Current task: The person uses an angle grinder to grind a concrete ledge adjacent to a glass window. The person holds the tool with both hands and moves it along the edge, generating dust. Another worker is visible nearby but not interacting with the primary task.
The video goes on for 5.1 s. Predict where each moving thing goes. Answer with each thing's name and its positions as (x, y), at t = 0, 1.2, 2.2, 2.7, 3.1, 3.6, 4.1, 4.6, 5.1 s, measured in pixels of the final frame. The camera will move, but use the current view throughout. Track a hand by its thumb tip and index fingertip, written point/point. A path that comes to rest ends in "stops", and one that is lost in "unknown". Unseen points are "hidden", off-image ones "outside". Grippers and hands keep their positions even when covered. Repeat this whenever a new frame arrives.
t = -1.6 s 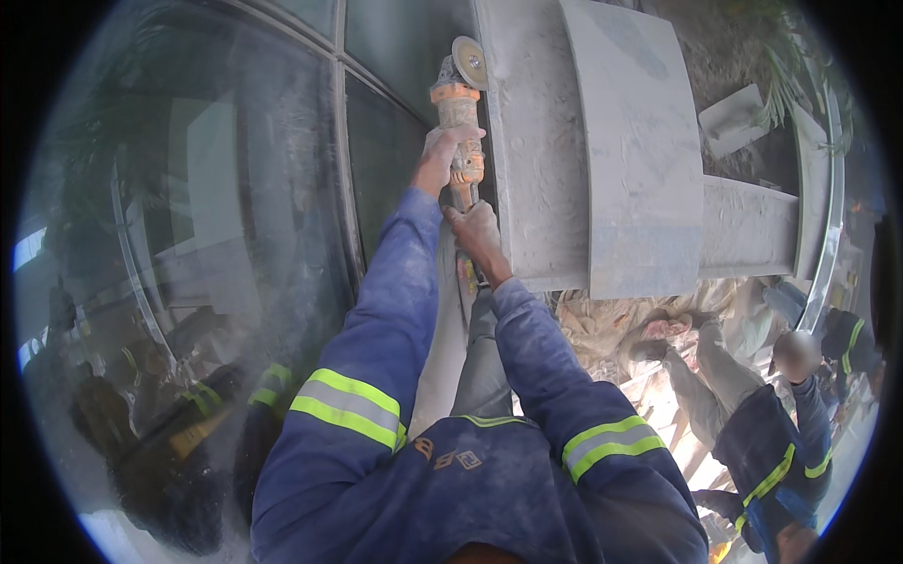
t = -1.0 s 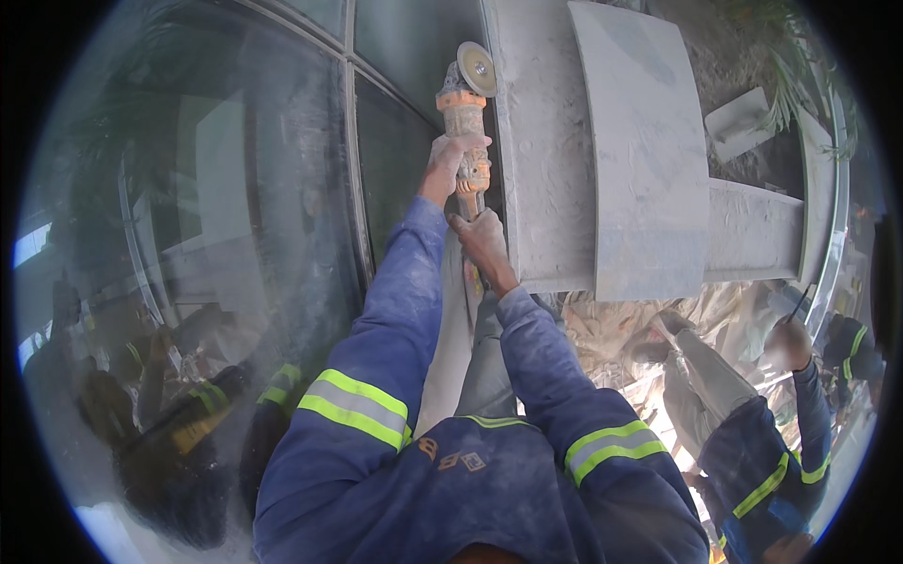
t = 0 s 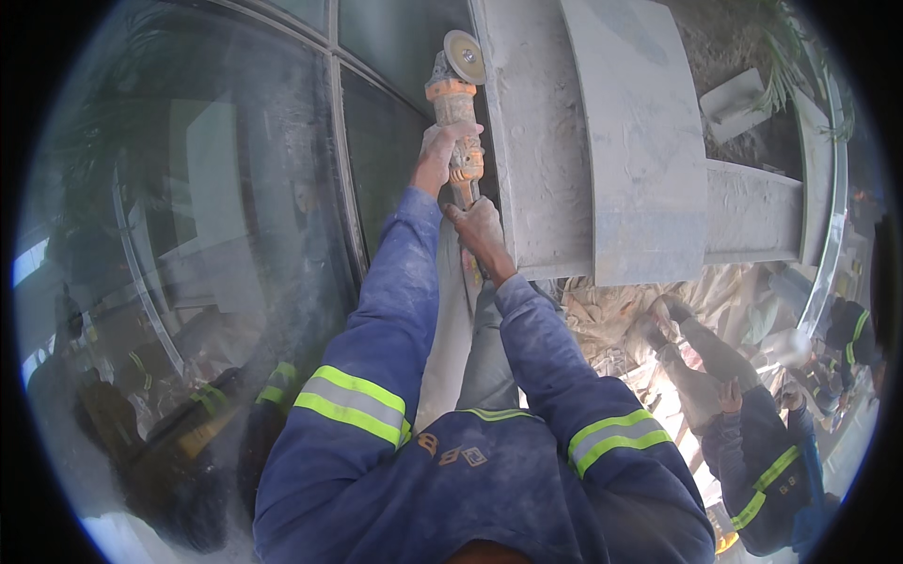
left hand: (476, 127)/(471, 127) (476, 127)/(471, 126) (480, 113)/(475, 113) stops
right hand: (446, 209)/(461, 224) (443, 207)/(463, 213) (447, 194)/(459, 209) (446, 198)/(462, 209) (448, 191)/(461, 205) (447, 200)/(465, 207) stops

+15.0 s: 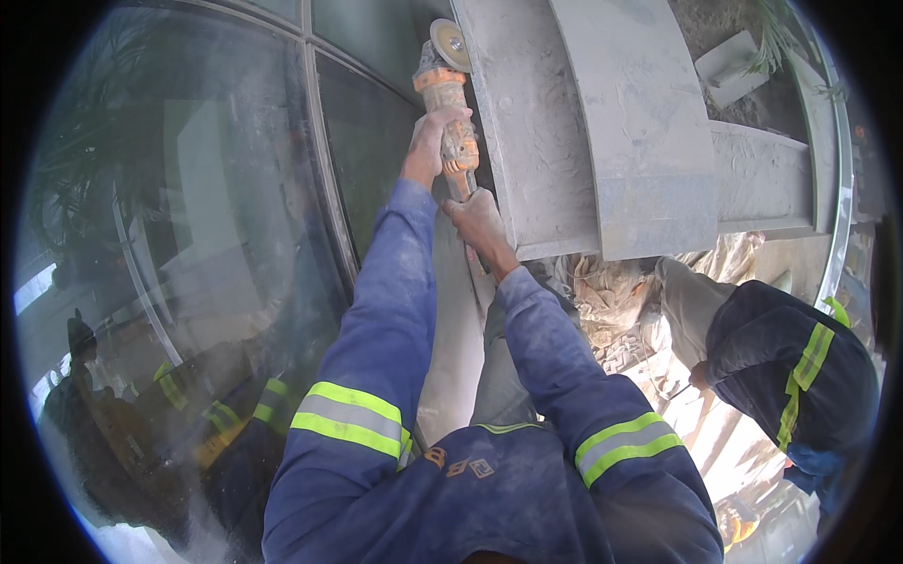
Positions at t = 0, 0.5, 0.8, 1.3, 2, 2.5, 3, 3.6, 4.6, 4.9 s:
left hand: (466, 111)/(463, 113) (463, 119)/(462, 120) (466, 112)/(463, 114) (462, 123)/(461, 123) (460, 126)/(459, 126) (446, 115)/(448, 121) (460, 122)/(460, 125) stops

